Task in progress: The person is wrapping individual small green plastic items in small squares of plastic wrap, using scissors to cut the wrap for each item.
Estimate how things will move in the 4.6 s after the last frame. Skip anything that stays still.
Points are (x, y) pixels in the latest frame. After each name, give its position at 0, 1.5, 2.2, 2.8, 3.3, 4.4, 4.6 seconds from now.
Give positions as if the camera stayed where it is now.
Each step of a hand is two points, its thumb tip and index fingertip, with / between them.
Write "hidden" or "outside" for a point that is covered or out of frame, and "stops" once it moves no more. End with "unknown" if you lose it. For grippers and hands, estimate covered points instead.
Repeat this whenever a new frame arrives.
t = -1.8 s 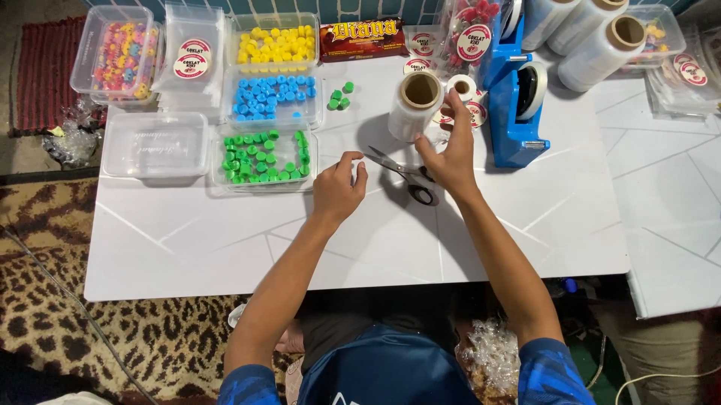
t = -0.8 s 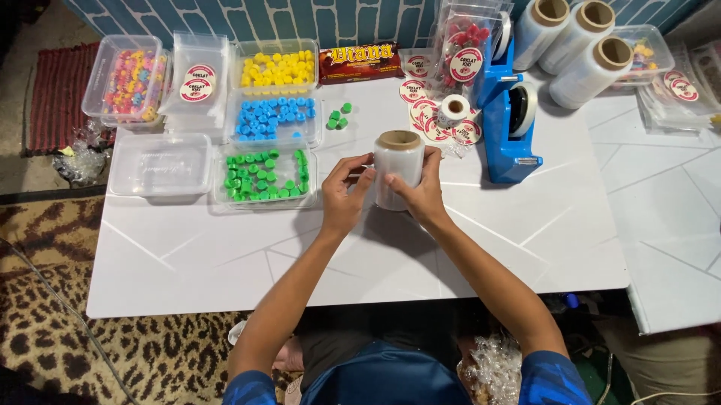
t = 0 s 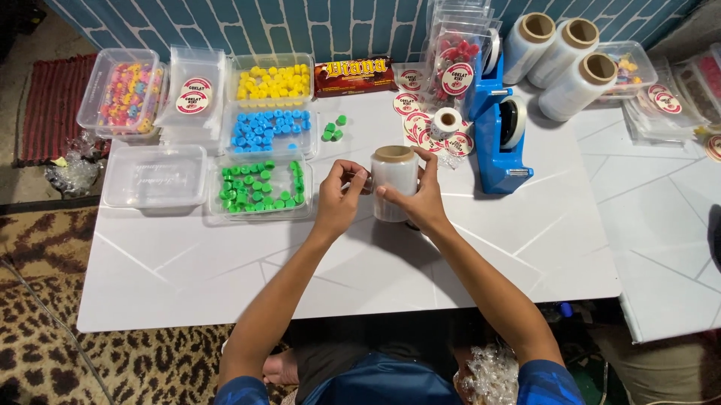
black-handled scissors: (396, 199) (396, 199) (396, 199) (396, 198) (418, 204) (409, 205) (408, 204)
roll of clear plastic wrap: (394, 183) (405, 152) stops
left hand: (364, 171)/(366, 174) (330, 175)/(331, 176) (331, 181)/(330, 182) (326, 180)/(325, 179) stops
right hand: (380, 191)/(416, 150) (389, 173)/(426, 129) (397, 169)/(435, 142) (415, 221)/(425, 204) (441, 217)/(438, 208) (399, 212)/(417, 233) (402, 213)/(418, 232)

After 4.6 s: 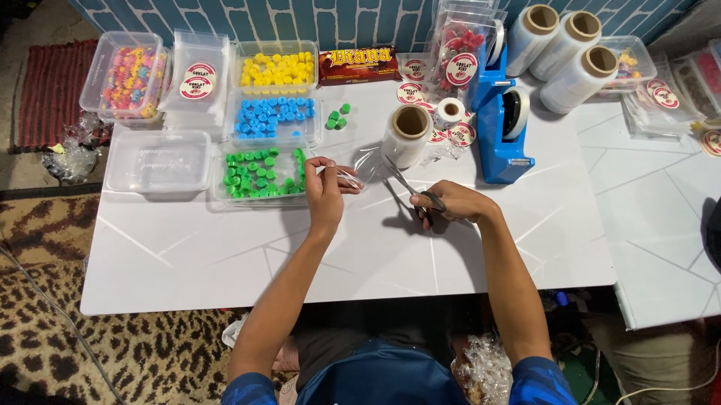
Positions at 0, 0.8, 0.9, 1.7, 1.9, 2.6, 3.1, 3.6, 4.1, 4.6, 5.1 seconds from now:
black-handled scissors: (412, 191) (421, 195) (424, 193) (411, 191) (411, 188) (418, 193) (408, 187) (406, 183) (409, 187) (400, 180) (401, 181)
right hand: (406, 199)/(421, 219) (415, 212)/(434, 222) (416, 207)/(434, 220) (405, 207)/(416, 220) (404, 205)/(417, 218) (414, 205)/(428, 219) (403, 203)/(413, 217) (399, 204)/(414, 214) (404, 208)/(417, 219) (393, 201)/(407, 209) (395, 204)/(410, 210)

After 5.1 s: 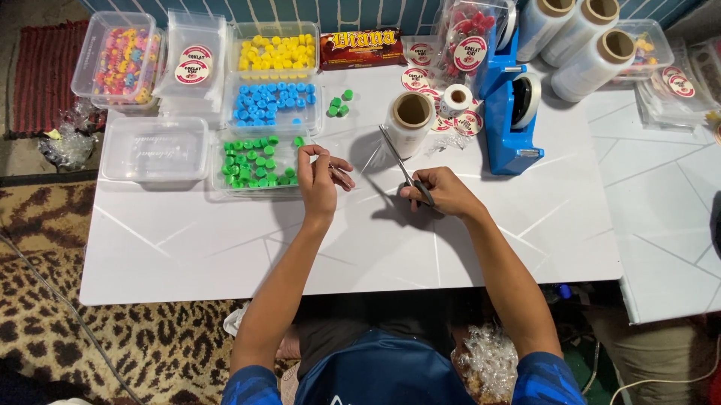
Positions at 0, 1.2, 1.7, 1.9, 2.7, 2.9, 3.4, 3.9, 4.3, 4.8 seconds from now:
black-handled scissors: (404, 171) (411, 165) (404, 212) (399, 212) (416, 183) (413, 187) (383, 208) (383, 196) (384, 194) (388, 189)
left hand: (325, 154)/(323, 152) (322, 153)/(321, 151) (320, 151)/(319, 149) (315, 149)/(315, 148) (334, 158)/(335, 157) (329, 155)/(330, 154) (311, 144)/(311, 142) stops
right hand: (398, 194)/(414, 201) (401, 188)/(418, 192) (415, 225)/(423, 235) (405, 223)/(419, 236) (435, 201)/(424, 217) (431, 203)/(420, 218) (389, 208)/(405, 234) (393, 195)/(398, 227) (388, 198)/(397, 222) (389, 199)/(403, 217)

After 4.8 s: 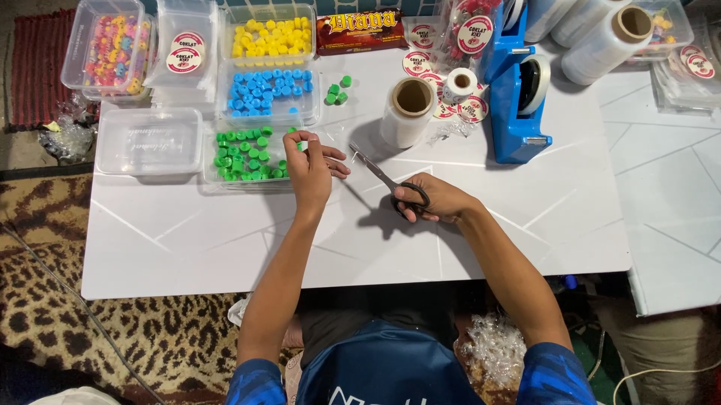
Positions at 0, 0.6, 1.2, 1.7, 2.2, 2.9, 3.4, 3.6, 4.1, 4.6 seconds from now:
black-handled scissors: (388, 181) (388, 183) (385, 181) (385, 179) (384, 177) (384, 174) (385, 177) (386, 184) (387, 173) (383, 166)
left hand: (311, 138)/(311, 137) (316, 140)/(317, 139) (321, 140)/(320, 140) (329, 141)/(329, 142) (326, 143)/(326, 143) (327, 143)/(327, 143) (327, 142)/(327, 142) (324, 142)/(326, 142) (327, 143)/(329, 145) (331, 144)/(332, 145)
right hand: (389, 191)/(404, 210) (400, 176)/(406, 214) (395, 176)/(395, 215) (387, 178)/(395, 210) (385, 182)/(391, 208) (385, 180)/(397, 206) (392, 176)/(396, 210) (393, 184)/(399, 216) (391, 177)/(394, 206) (380, 178)/(389, 203)

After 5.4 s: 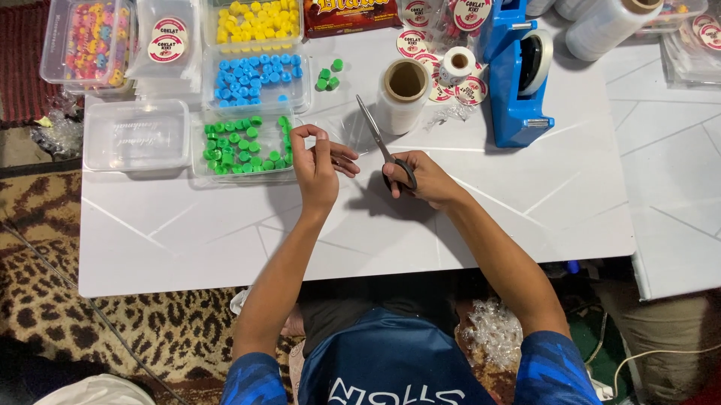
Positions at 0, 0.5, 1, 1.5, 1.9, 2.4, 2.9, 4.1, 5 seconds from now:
black-handled scissors: (384, 151) (408, 178) (396, 179) stops
small piece of clear plastic wrap: (345, 133) (335, 134) (348, 146) (355, 145) (353, 144) (356, 146) (371, 168) (378, 166) (383, 165)
left hand: (318, 133)/(320, 133) (307, 129)/(309, 128) (332, 137)/(335, 136) (341, 135)/(340, 139) (337, 135)/(339, 134) (337, 137)/(340, 136) (349, 146)/(352, 145) (347, 140)/(350, 142) (281, 131)/(283, 126)
right hand: (377, 167)/(390, 182) (438, 194)/(429, 163) (427, 202)/(421, 160) (595, 355)/(353, 404) (496, 332)/(388, 287) (414, 202)/(412, 188) (389, 149)/(379, 162) (392, 138)/(385, 138) (392, 137)/(383, 138)

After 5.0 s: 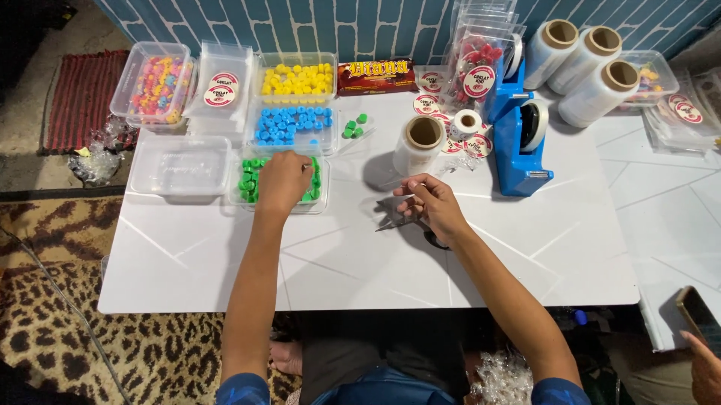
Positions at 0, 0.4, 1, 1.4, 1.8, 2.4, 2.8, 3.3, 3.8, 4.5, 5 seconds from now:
small green plastic item: hidden (309, 161) (315, 164) (326, 158) (386, 187) (392, 196) stops
left hand: (310, 173)/(311, 169) (316, 169)/(303, 164) (311, 169)/(309, 166) (326, 167)/(325, 156) (386, 195)/(385, 187) (393, 202)/(392, 191) (396, 206)/(389, 195) (393, 203)/(385, 192) (381, 191)/(387, 190) (388, 194)/(374, 176) (391, 196)/(389, 190)
right hand: (410, 183)/(402, 184) (407, 185)/(399, 185) (398, 177)/(390, 179) (396, 183)/(388, 185) (402, 187)/(394, 183) (400, 189)/(393, 185) (401, 188)/(394, 184) (399, 190)/(393, 185) (396, 194)/(397, 182) (395, 196)/(398, 175) (392, 200)/(399, 174)

